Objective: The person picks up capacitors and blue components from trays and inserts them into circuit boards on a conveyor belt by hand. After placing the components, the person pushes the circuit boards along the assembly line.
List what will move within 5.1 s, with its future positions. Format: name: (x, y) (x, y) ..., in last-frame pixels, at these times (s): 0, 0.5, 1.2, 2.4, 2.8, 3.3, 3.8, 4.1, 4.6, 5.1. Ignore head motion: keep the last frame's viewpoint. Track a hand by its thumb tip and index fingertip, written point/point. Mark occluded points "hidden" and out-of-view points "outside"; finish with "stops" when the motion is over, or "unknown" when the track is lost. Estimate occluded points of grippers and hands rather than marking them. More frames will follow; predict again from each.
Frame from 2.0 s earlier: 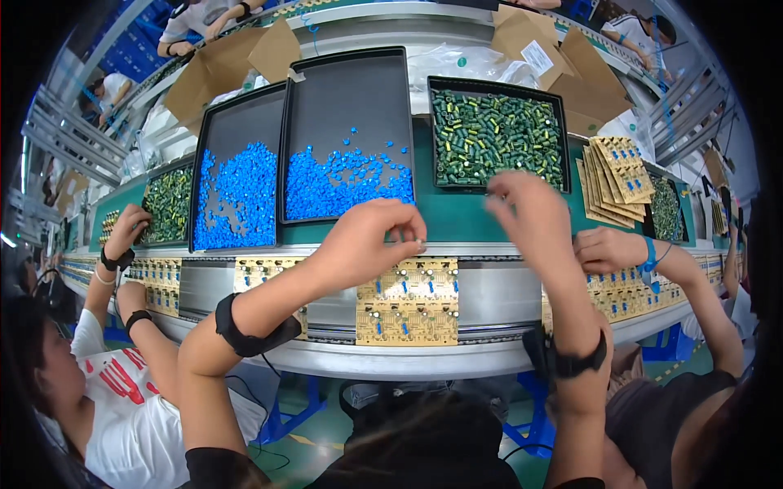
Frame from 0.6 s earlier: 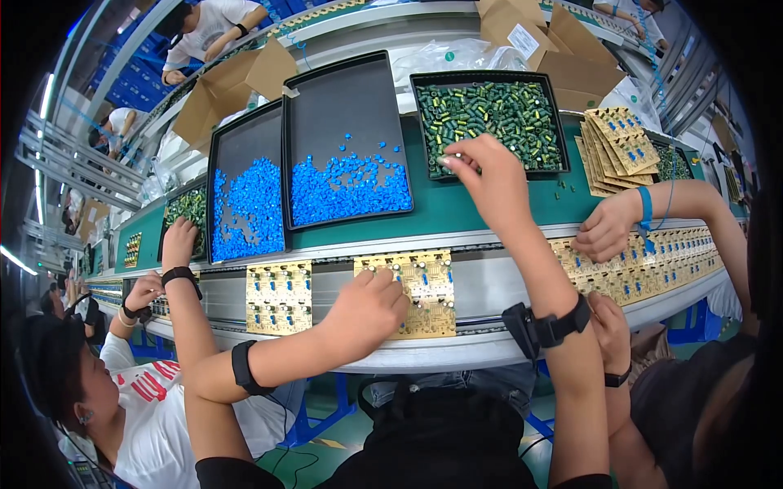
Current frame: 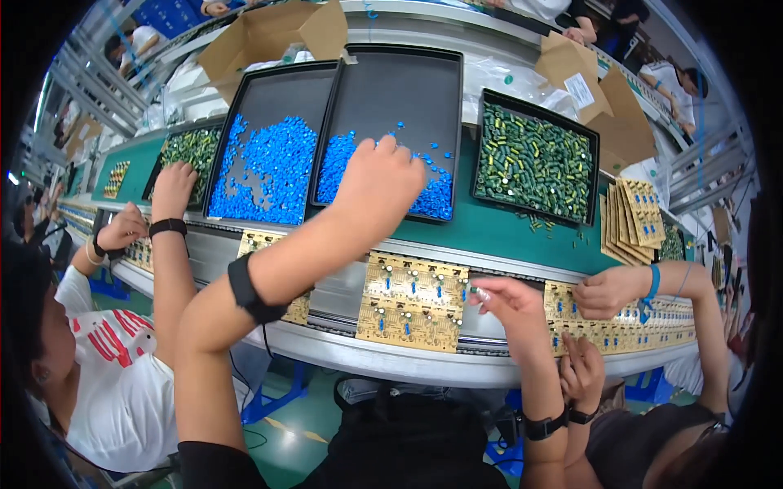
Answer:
green capacitor: (472, 289) (437, 310) (427, 313) hidden hidden hidden hidden hidden hidden hidden
blue disc component: hidden hidden hidden hidden hidden hidden (428, 343) (419, 339) (416, 331) hidden
left hand: (404, 193)/(406, 185) (411, 190)/(415, 187) (419, 184)/(422, 182) (384, 336)/(403, 330) (376, 329)/(392, 327) (394, 327)/(412, 318) (492, 222)/(487, 220) (482, 245)/(482, 243) (482, 278)/(480, 277) (437, 305)/(440, 296)
right hand: (478, 298)/(471, 283) (450, 327)/(447, 317) (445, 326)/(439, 315) (404, 183)/(406, 183) (409, 191)/(403, 183) (450, 305)/(446, 292) (433, 350)/(437, 347) (423, 347)/(428, 347) (422, 346)/(427, 348) (416, 346)/(419, 340)

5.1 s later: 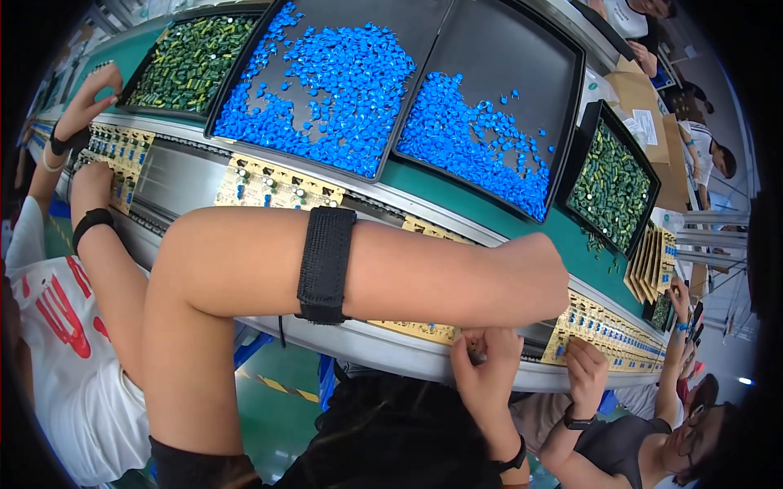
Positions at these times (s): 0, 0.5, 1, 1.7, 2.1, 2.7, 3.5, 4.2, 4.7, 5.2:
yellow circuit board: (418, 328) (431, 282) (393, 258) (428, 256) stops
green capacitor: hidden hidden hidden hidden hidden (588, 316) (579, 324) (574, 308) (573, 304) hidden
left hand: (503, 307)/(509, 299) (479, 304)/(485, 299) (411, 292)/(413, 288) (572, 271)/(584, 263) (574, 267)/(575, 263) (544, 333)/(550, 327) (509, 334)/(511, 325) (513, 334)/(514, 329) (508, 335)/(508, 331) (528, 310)/(541, 302)
right hand: (463, 342)/(471, 338) (453, 332)/(463, 329) (586, 332)/(593, 327) (599, 276)/(602, 276) (597, 277)/(600, 274) (590, 324)/(588, 313) (588, 327)/(587, 319) (578, 313)/(579, 308) (577, 310)/(580, 306) (587, 300)/(590, 294)

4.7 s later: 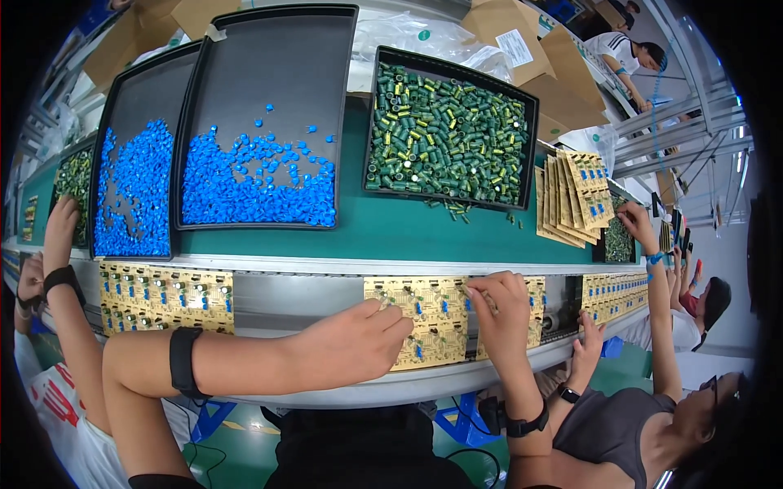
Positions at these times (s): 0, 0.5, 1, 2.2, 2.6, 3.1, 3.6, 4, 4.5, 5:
green capacitor: hidden hidden hidden (471, 249) (467, 263) (435, 329) hidden hidden hidden hidden
left hand: (374, 349)/(373, 344) (373, 320)/(387, 307) (406, 278)/(414, 267) (407, 283)/(402, 279) (410, 291)/(403, 288) (401, 291)/(401, 287) (394, 296)/(400, 294) (390, 298)/(395, 293) (384, 298)/(392, 295) (381, 299)/(392, 295)
right hand: (474, 293)/(475, 287) (479, 279)/(480, 271) (463, 230)/(463, 223) (473, 252)/(483, 251) (470, 266)/(481, 265) (438, 336)/(447, 335) (399, 377)/(407, 372) (395, 382)/(401, 373) (392, 384)/(399, 375) (401, 377)/(407, 369)

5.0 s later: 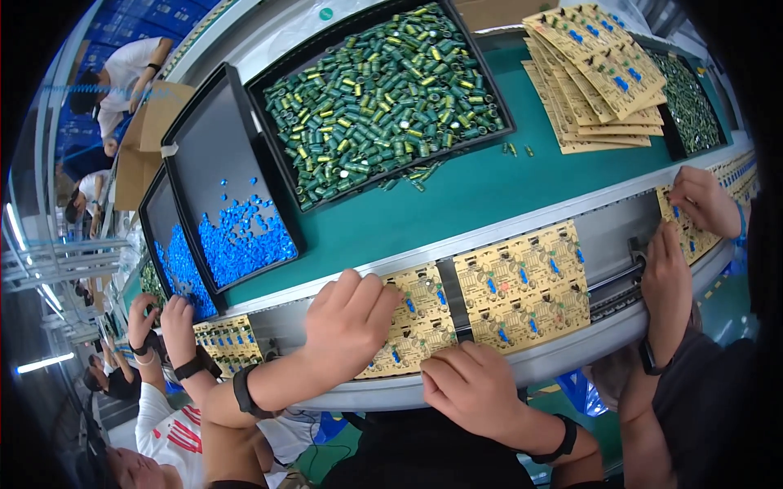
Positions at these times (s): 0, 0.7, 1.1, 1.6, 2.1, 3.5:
green capacitor: hidden (482, 310) (488, 308) (479, 319) (457, 331) hidden
left hand: (386, 302)/(388, 297) (400, 226)/(403, 199) (437, 206)/(431, 203) (405, 246)/(397, 231) (346, 302)/(335, 300) (328, 304)/(320, 292)
right hand: (434, 378)/(431, 370) (488, 320)/(482, 307) (495, 313)/(490, 300) (490, 328)/(486, 317) (469, 337)/(462, 328) (441, 332)/(429, 331)

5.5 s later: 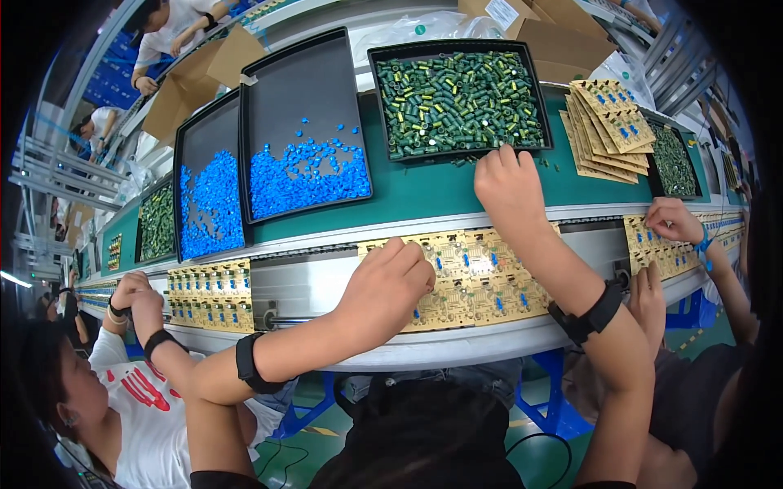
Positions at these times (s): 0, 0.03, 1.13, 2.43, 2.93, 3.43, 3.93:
green capacitor: hidden hidden hidden (480, 109) (488, 204) (470, 244) (454, 249)
green capacitor: hidden hidden hidden hidden hidden (405, 156) (377, 174)
left hand: (419, 291)/(425, 286) (421, 291)/(427, 285) (415, 310)/(422, 298) (452, 133)/(455, 127) (452, 127)/(451, 113) (396, 172)/(397, 161) (373, 189)/(374, 175)
right hand: (492, 179)/(491, 175) (492, 181)/(490, 175) (489, 180)/(485, 168) (484, 115)/(483, 108) (494, 210)/(484, 197) (479, 251)/(475, 243) (464, 255)/(462, 234)

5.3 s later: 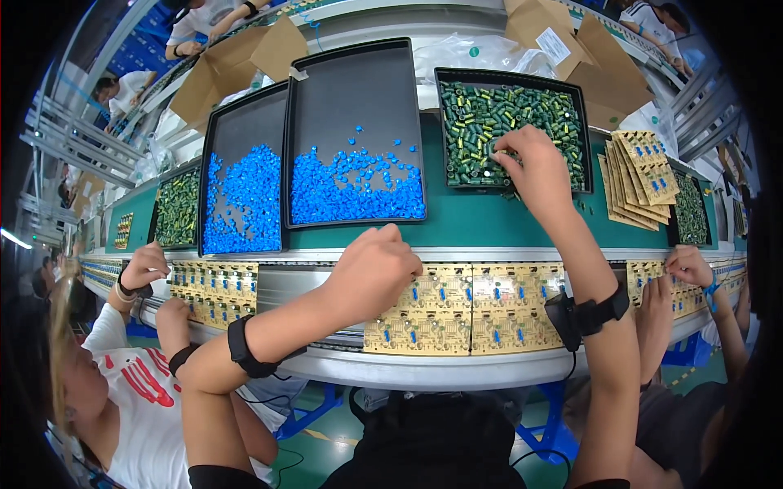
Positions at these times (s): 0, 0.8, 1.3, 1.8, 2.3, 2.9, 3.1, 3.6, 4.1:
green capacitor: hidden hidden hidden hidden (477, 242) (457, 277) (452, 275) (436, 277) hidden
left hand: (408, 278)/(416, 273) (396, 278)/(403, 275) (394, 279)/(400, 274) (386, 284)/(398, 275) (404, 290)/(413, 279) (481, 175)/(483, 170) (484, 172)/(486, 168) (474, 166)/(481, 157) (420, 206)/(422, 196)
right hand: (500, 156)/(503, 146) (491, 164)/(491, 156) (482, 184)/(477, 176) (474, 207)/(471, 198) (487, 244)/(474, 237) (465, 284)/(462, 277) (461, 281)/(459, 274) (449, 283)/(445, 276) (446, 278)/(444, 273)

